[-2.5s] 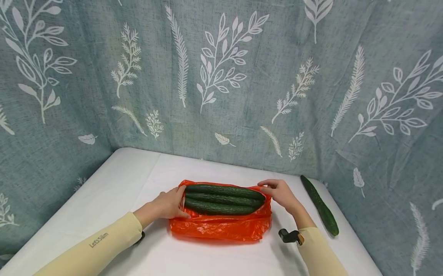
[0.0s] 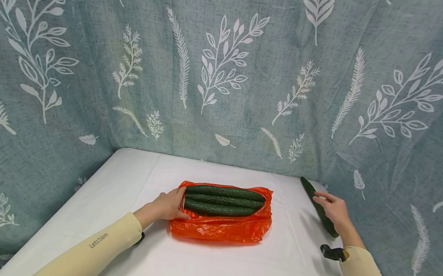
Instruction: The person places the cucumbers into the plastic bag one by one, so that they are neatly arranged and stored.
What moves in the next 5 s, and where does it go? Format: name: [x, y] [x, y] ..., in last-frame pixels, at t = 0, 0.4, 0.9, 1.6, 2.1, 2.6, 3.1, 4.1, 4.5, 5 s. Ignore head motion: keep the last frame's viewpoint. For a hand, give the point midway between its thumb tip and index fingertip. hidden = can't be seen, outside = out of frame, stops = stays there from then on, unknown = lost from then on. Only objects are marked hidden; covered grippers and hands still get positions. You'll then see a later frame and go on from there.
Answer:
right hand: [316, 193] [322, 194] [327, 199] [329, 208] [328, 210] stops

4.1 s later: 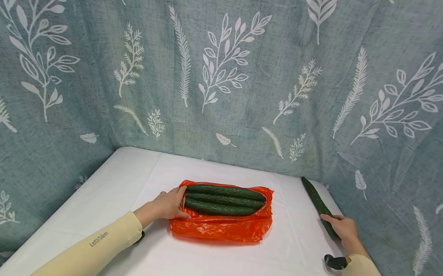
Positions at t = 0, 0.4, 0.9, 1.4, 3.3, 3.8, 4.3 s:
long dark green cucumber: [321, 207] [321, 206] [321, 207] [309, 199] hidden [321, 205] [318, 201]

